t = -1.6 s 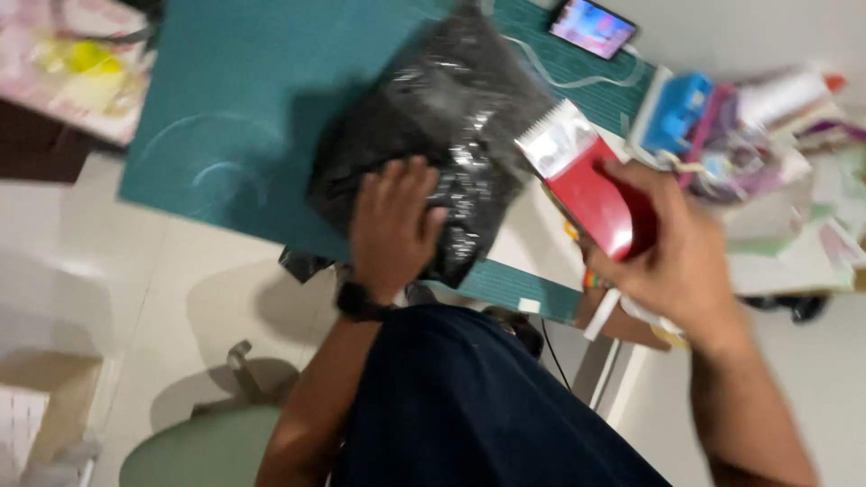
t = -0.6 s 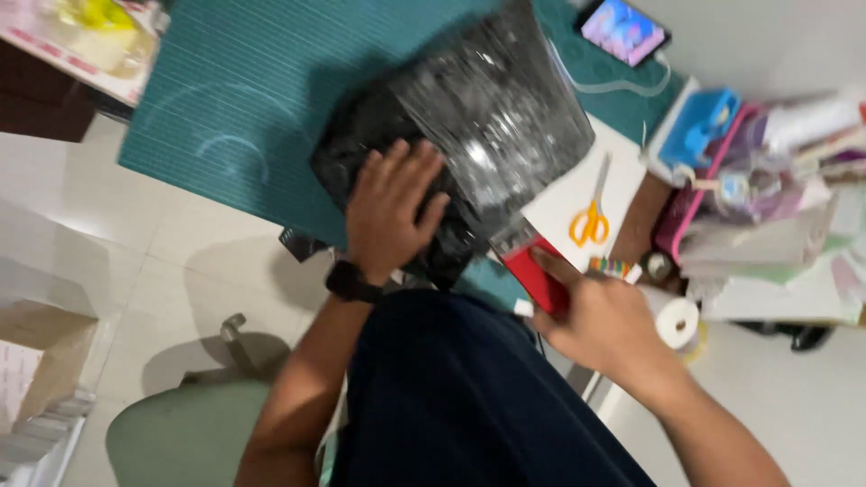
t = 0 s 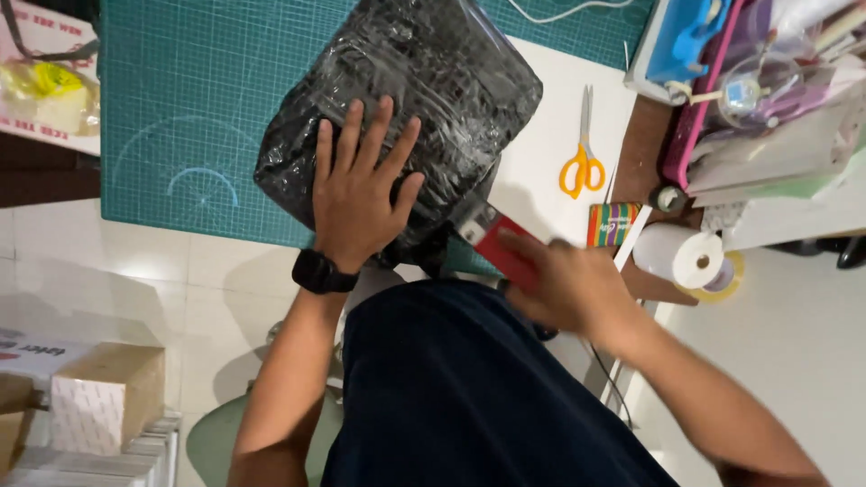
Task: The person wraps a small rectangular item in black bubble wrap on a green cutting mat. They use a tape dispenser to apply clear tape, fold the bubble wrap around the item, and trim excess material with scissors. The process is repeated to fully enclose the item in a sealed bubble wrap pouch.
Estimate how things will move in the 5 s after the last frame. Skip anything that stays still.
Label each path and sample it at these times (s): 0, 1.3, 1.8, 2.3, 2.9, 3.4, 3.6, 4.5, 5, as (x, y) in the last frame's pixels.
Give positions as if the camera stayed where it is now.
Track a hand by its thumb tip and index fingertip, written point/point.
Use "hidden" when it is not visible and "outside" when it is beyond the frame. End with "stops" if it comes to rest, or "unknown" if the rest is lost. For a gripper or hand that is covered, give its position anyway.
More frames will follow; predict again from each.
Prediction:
black bubble-wrapped package: (399, 124) (388, 131) (388, 131) (388, 131) (388, 131) (370, 129) (390, 122) (398, 126) (423, 152)
red tape dispenser with clear tape roll: (503, 248) (497, 316) (486, 276) (384, 322) (448, 331) (432, 274) (454, 264) (565, 241) (565, 241)
left hand: (426, 176)/(421, 124) (220, 70)/(236, 81) (281, 67)/(265, 23) (316, 301)/(350, 269) (209, 103)/(220, 111) (266, 103)/(215, 38) (387, 281)/(396, 229) (251, 99)/(278, 117) (234, 73)/(257, 40)
right hand: (517, 295)/(507, 243) (502, 360)/(501, 303) (466, 283)/(476, 251) (411, 354)/(397, 321) (450, 379)/(449, 326) (414, 299)/(440, 275) (451, 285)/(478, 291) (538, 152)/(511, 139) (499, 220)/(485, 227)

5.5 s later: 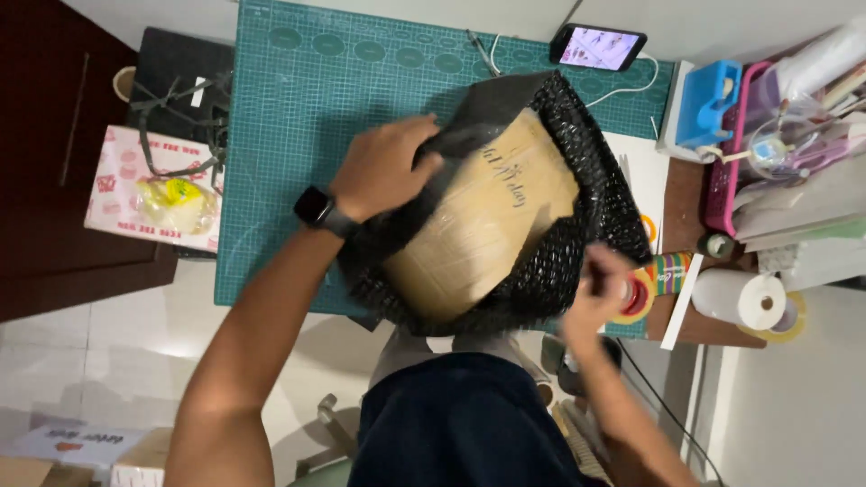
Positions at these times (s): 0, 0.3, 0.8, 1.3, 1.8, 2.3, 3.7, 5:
black bubble-wrapped package: (490, 210) (489, 199) (479, 195) (489, 196) (435, 187) (451, 185) (463, 195) (465, 209)
left hand: (440, 162)/(437, 132) (447, 166)/(439, 97) (560, 356)/(555, 292) (525, 258)/(506, 265) (427, 215)/(437, 210) (496, 239)/(485, 194) (478, 230)/(466, 210) (472, 235)/(467, 217)
right hand: (576, 265)/(589, 257) (577, 132)/(613, 87) (641, 151)/(637, 112) (652, 237)/(639, 243) (474, 179)/(468, 160) outside (472, 199)/(458, 198) (476, 228)/(468, 212)

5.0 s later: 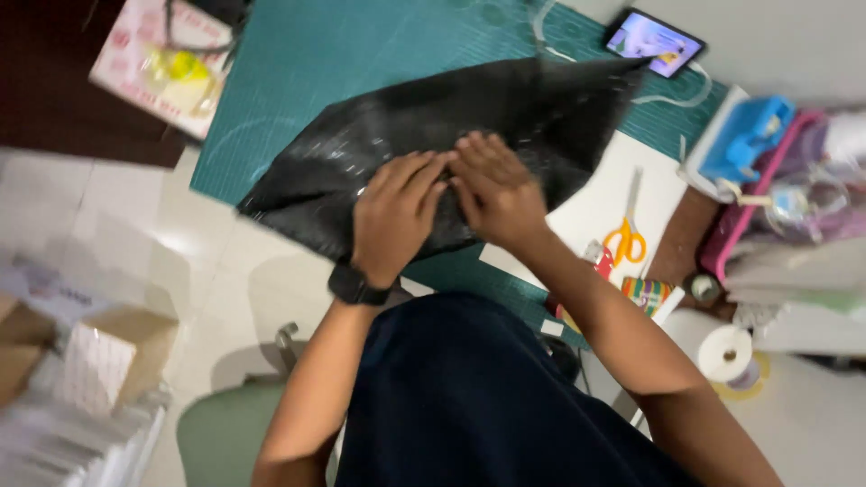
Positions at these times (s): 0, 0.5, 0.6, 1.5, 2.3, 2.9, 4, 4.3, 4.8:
black bubble-wrapped package: (444, 152) (438, 153) (436, 147) (446, 150) (404, 168) (417, 163) (436, 170) (443, 178) (468, 137)
red tape dispenser with clear tape roll: (590, 271) (590, 271) (590, 271) (597, 289) (450, 103) (440, 139) (476, 309) (502, 332) (586, 255)
left hand: (443, 180)/(442, 158) (436, 181)/(437, 154) (433, 177)/(434, 153) (430, 176)/(427, 156) (415, 172)/(422, 161) (415, 176)/(422, 167) (430, 187)/(451, 166) (491, 257)/(510, 197) (515, 160)/(509, 91)
right hand: (450, 176)/(445, 155) (445, 180)/(449, 150) (442, 176)/(445, 147) (571, 290)/(604, 283) (428, 89)/(436, 50) (409, 115)/(431, 100) (460, 345)/(482, 302) (491, 310)/(498, 300) (548, 259)/(575, 243)

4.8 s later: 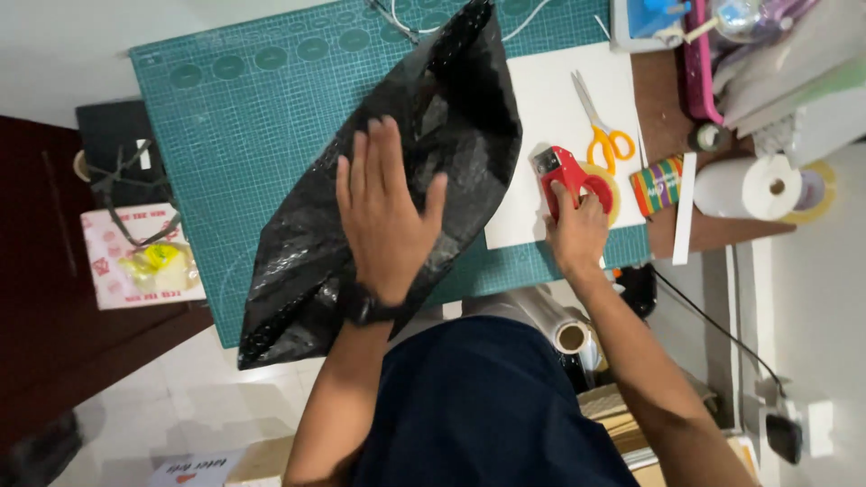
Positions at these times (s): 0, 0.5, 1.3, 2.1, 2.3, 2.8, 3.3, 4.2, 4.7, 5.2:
black bubble-wrapped package: (386, 189) (373, 198) (363, 222) (368, 218) (359, 221) (364, 223) (361, 223) (354, 244) (353, 236) (378, 227)
red tape dispenser with clear tape roll: (576, 188) (572, 189) (572, 189) (572, 189) (562, 192) (559, 201) (567, 191) (353, 155) (400, 219) (502, 277)
left hand: (440, 178)/(391, 129) (429, 167)/(419, 121) (374, 186)/(367, 151) (428, 215)/(407, 167) (425, 216)/(398, 170) (417, 219)/(404, 199) (412, 223)/(397, 183) (401, 232)/(387, 198) (410, 238)/(396, 201) (420, 234)/(402, 199)
right hand: (545, 215)/(558, 185) (440, 125)/(420, 99) (385, 180)/(368, 151) (521, 176)/(516, 133) (572, 175)/(592, 158) (268, 186)/(305, 174) (536, 228)/(570, 198) (332, 134)/(336, 100) (365, 201)/(407, 198) (510, 324)/(511, 266)

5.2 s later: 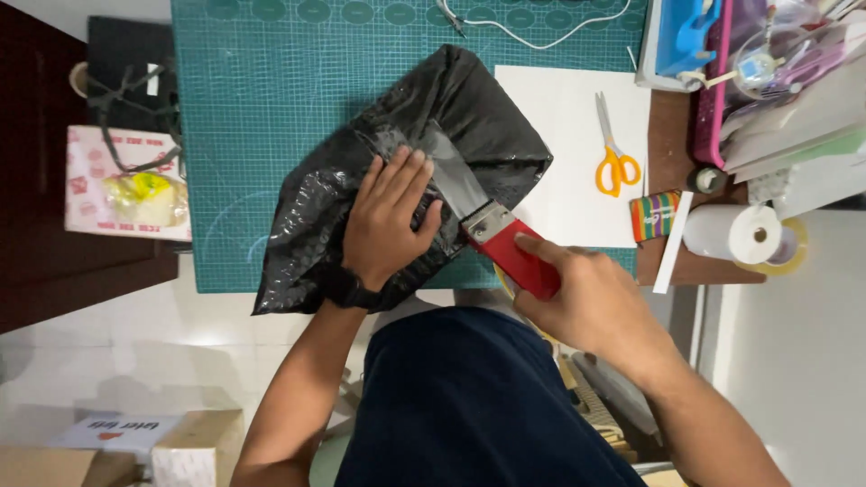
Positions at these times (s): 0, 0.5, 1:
black bubble-wrapped package: (403, 183) (408, 176) (418, 191)
red tape dispenser with clear tape roll: (514, 253) (526, 260) (567, 295)
left hand: (441, 199)/(433, 161) (494, 145)/(495, 98) (518, 230)/(550, 189)
right hand: (516, 297)/(525, 245) (535, 309)/(538, 252) (547, 280)/(539, 261)

